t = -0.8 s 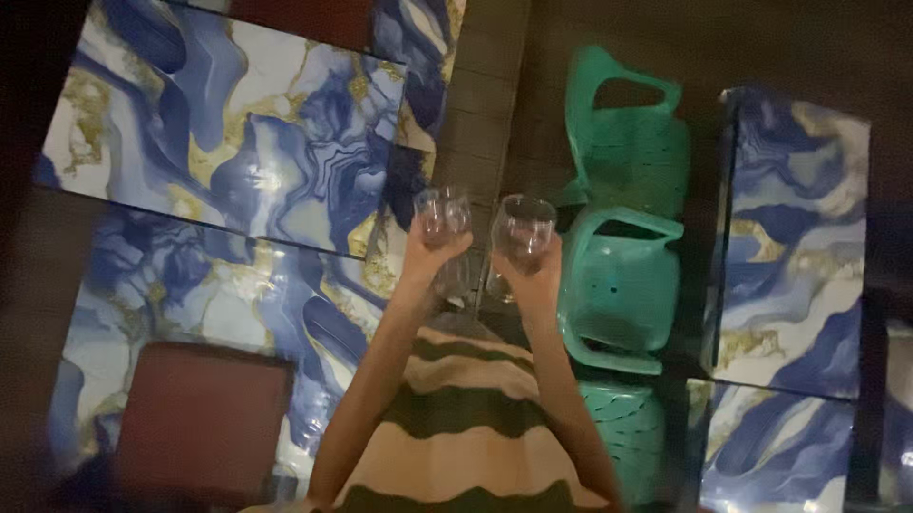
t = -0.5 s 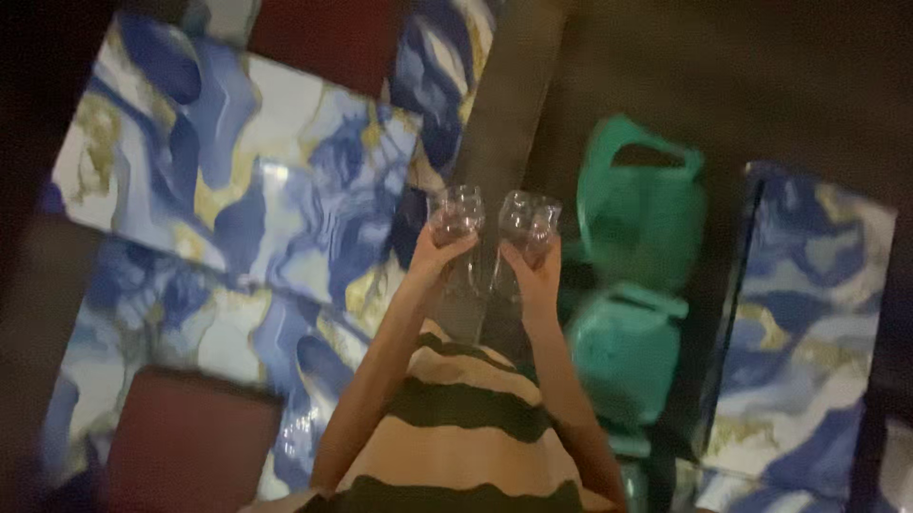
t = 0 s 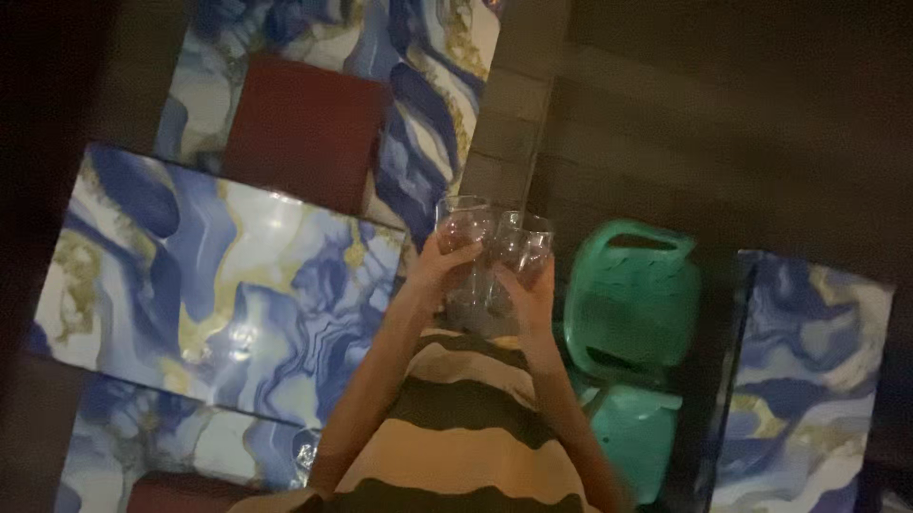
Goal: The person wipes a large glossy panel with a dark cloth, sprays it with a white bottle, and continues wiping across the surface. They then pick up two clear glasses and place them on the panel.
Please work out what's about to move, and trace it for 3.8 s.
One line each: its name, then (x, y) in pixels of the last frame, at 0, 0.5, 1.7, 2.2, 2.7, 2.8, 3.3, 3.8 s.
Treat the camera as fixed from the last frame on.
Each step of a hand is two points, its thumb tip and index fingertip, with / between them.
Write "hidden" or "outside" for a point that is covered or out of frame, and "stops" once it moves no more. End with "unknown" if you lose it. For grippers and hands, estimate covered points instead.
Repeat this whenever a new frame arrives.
clear drinking glass: (464, 231) outside outside outside outside outside outside outside
clear drinking glass: (521, 251) outside outside outside outside outside outside outside
left hand: (479, 245)/(476, 216) outside outside outside outside outside outside outside
right hand: (500, 266)/(526, 238) outside outside outside outside outside outside outside

